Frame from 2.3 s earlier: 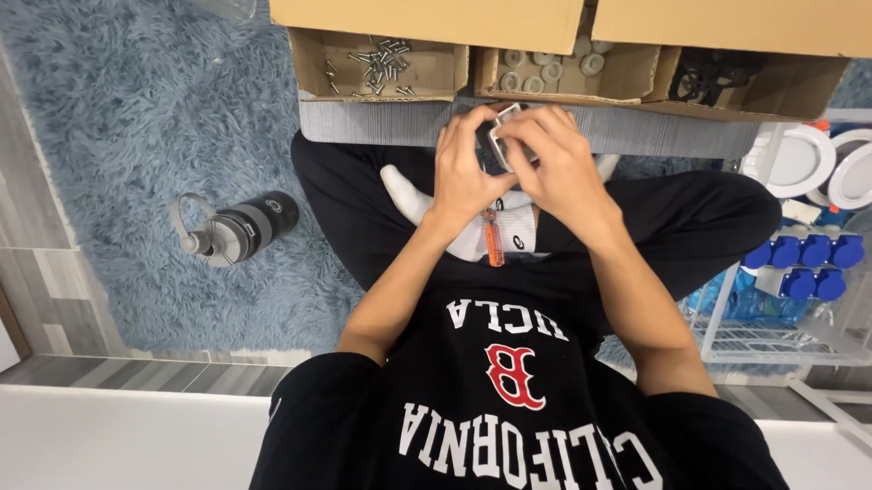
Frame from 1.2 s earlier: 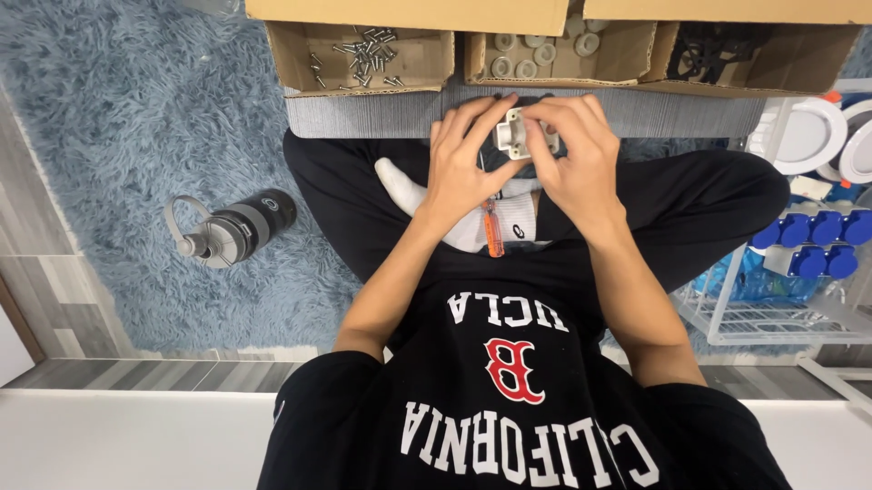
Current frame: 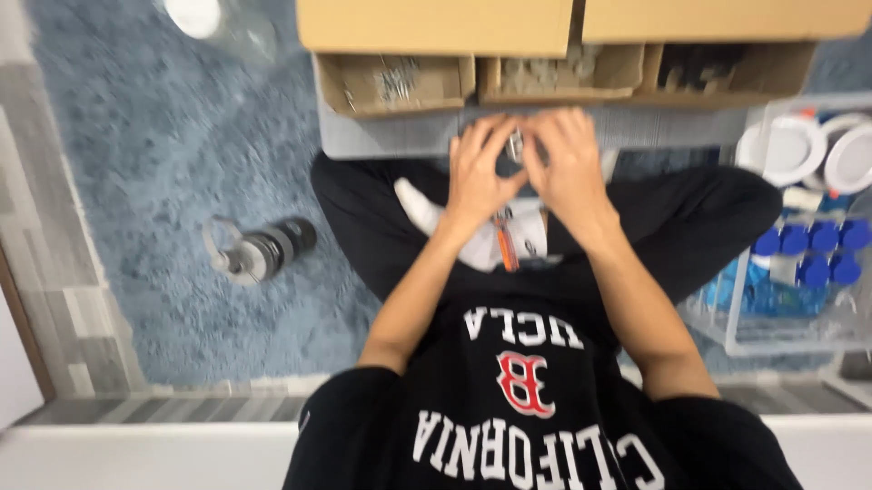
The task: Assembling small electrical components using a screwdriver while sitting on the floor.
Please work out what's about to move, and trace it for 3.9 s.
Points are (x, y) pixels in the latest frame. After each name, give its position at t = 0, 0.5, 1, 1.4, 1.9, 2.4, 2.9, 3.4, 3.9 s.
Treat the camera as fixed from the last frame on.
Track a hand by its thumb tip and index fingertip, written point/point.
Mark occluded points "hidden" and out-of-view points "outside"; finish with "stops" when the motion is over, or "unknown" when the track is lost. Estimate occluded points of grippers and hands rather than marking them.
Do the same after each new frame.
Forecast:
white plastic socket housing: (519, 146) (525, 144) (529, 147) (515, 146) (506, 226) stops
left hand: (533, 163)/(522, 119) (543, 163)/(527, 114) (544, 162)/(533, 115) (528, 178)/(508, 127) (512, 238)/(510, 196) (512, 264)/(506, 203) (508, 259)/(502, 202) (508, 251)/(508, 205) (499, 231)/(510, 203)
right hand: (526, 131)/(519, 128) (537, 126)/(528, 125) (536, 137)/(528, 137) (582, 137)/(577, 133) (569, 148)/(569, 138) (519, 230)/(516, 207) (528, 230)/(526, 189) (523, 257)/(535, 196) (514, 262)/(522, 205)

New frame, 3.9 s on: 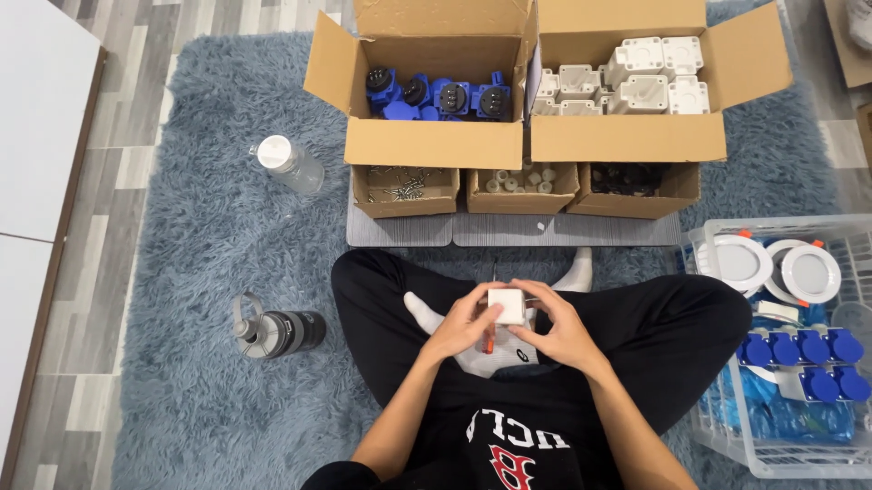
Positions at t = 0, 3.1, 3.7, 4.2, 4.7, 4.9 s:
assembled blue and white socket: (809, 385) (809, 385) (805, 340) (800, 289) (488, 249) (485, 242)
orange-handled screwdriver: (489, 336) (498, 318) (496, 320) (497, 324) (479, 316) (479, 316)
left hand: (496, 308)/(504, 288) (523, 328)/(523, 312) (521, 327)/(521, 315) (511, 318)/(513, 307) (487, 251)/(496, 232) (478, 242)/(487, 226)

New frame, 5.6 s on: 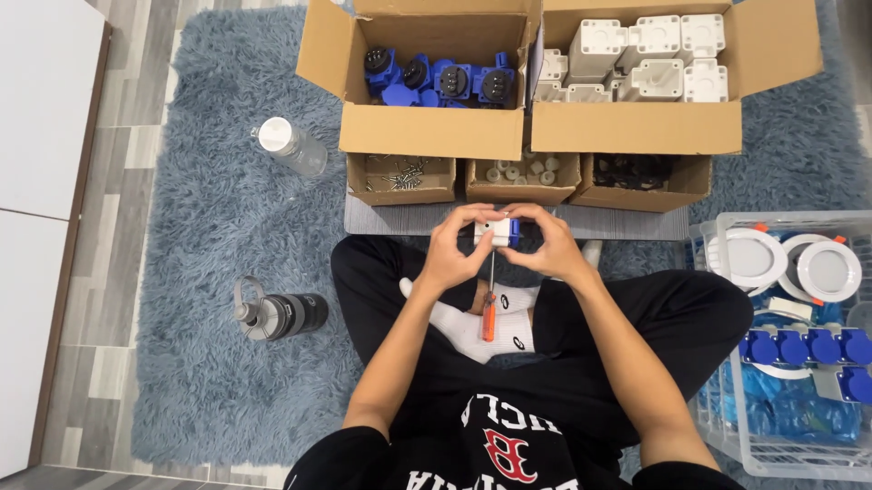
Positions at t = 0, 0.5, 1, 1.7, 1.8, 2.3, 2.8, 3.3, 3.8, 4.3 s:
white plastic cable gland: hidden hidden hidden (482, 229) (481, 228) (521, 176) hidden hidden hidden hidden
left hand: (494, 230)/(484, 227) (506, 224)/(482, 218) (488, 231)/(490, 220) (489, 231)/(498, 215) (490, 228)/(493, 214) (529, 188)/(532, 185) (531, 462)/(568, 461) (569, 472)/(571, 458) (483, 352)/(466, 351) (146, 398)/(152, 401)
right hand: (502, 248)/(510, 217) (501, 247)/(511, 214) (501, 247)/(513, 215) (502, 248)/(512, 216) (500, 248)/(511, 217) (498, 249)/(511, 215) (502, 254)/(508, 219) (501, 252)/(509, 216) (532, 255)/(555, 222) (865, 383)/(856, 396)

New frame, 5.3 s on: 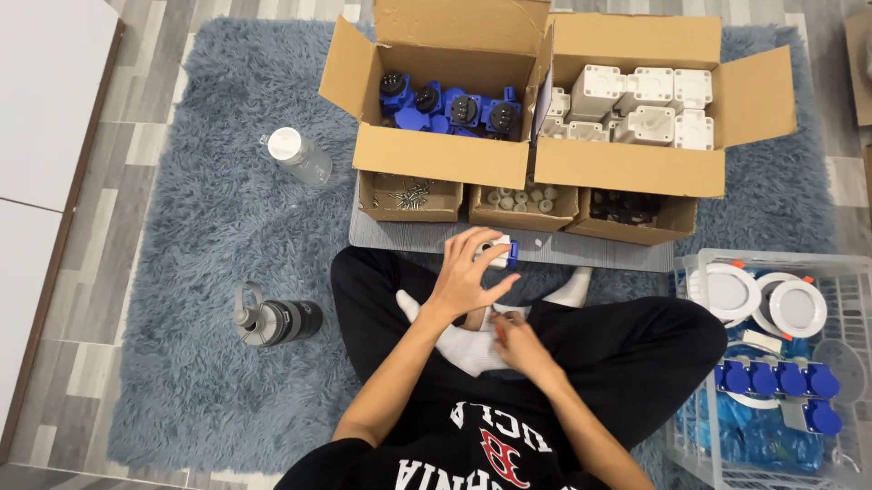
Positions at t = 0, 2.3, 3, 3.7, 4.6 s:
orange-handled screwdriver: (499, 328) (604, 290) (599, 292) (604, 287) (606, 282)
right hand: (496, 345)/(489, 321) (645, 284)/(632, 288) (633, 285)/(626, 277) (641, 278)/(629, 272) (638, 277)/(627, 267)

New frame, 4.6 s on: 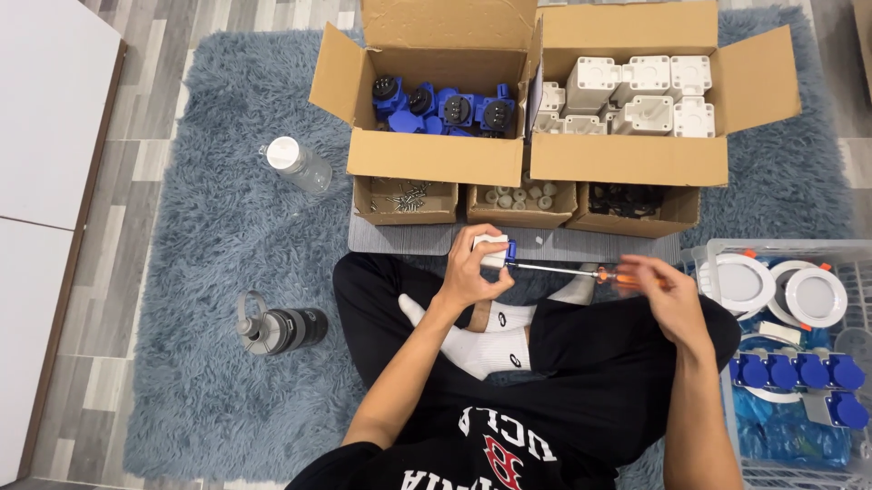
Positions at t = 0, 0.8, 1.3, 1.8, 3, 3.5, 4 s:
right hand: (637, 268)/(626, 259) (636, 269)/(630, 259) (636, 266)/(624, 262) (632, 289)/(634, 269) (630, 284)/(631, 266) (628, 283)/(628, 271) (631, 293)/(624, 274)

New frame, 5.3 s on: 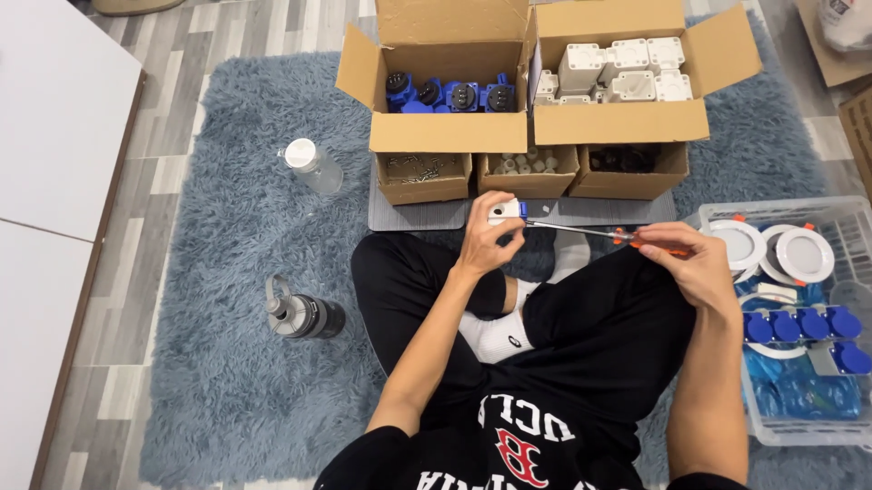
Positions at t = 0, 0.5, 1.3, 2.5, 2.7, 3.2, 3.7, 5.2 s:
orange-handled screwdriver: (620, 237) (622, 243) (635, 248) (640, 235) (635, 240) (625, 240) stops
left hand: (520, 231)/(522, 224) (521, 226)/(525, 223) (537, 220)/(543, 217) (534, 229)/(536, 196) (529, 232)/(537, 201) (521, 236)/(533, 216) (535, 220)/(533, 212) (537, 218)/(533, 214)
right hand: (645, 251)/(645, 236) (635, 249)/(631, 234) (653, 254)/(654, 240) (673, 246)/(672, 230) (672, 244)/(669, 231) (667, 238)/(664, 231) (663, 239)/(658, 232) (654, 244)/(657, 240)

